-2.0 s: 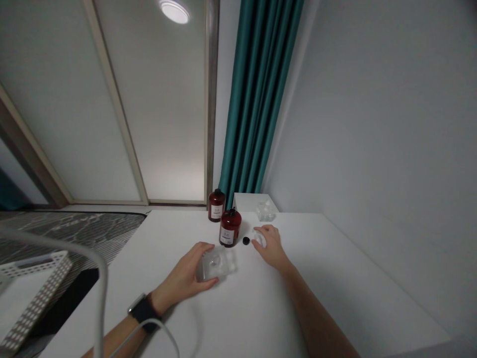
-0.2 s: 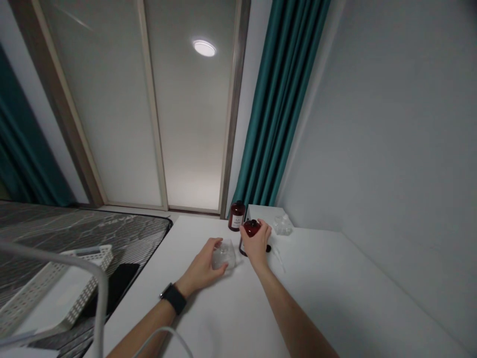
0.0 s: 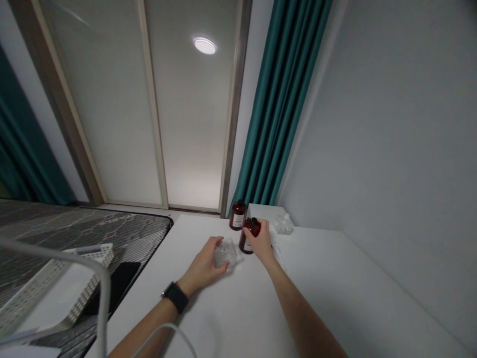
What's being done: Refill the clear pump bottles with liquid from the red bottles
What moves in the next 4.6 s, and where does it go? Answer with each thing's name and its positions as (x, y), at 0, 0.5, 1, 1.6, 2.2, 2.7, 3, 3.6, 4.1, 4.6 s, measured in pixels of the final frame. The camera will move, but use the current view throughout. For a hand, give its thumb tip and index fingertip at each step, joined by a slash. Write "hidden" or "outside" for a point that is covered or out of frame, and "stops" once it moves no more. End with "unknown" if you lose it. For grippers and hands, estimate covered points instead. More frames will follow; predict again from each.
red bottle with white label: (250, 236) (256, 255) (259, 259) (259, 257) (262, 262) (262, 266) (261, 271) (262, 271) (264, 272) (267, 276)
clear pump bottle: (226, 255) (229, 262) (233, 266) (238, 265) (239, 269) (237, 266) (235, 264) (236, 270) (238, 274) (241, 277)
left hand: (225, 262)/(225, 240) (229, 270)/(232, 246) (232, 275)/(236, 250) (242, 281)/(239, 252) (248, 284)/(238, 247) (245, 279)/(236, 253) (242, 275)/(234, 242) (240, 287)/(236, 259) (241, 289)/(240, 254) (244, 297)/(244, 260)
right hand: (247, 228)/(254, 220) (259, 250)/(257, 236) (265, 256)/(269, 237) (254, 258)/(265, 238) (250, 268)/(267, 240) (254, 268)/(264, 244) (253, 276)/(262, 249) (254, 280)/(259, 251) (256, 290)/(261, 252) (263, 289)/(260, 259)

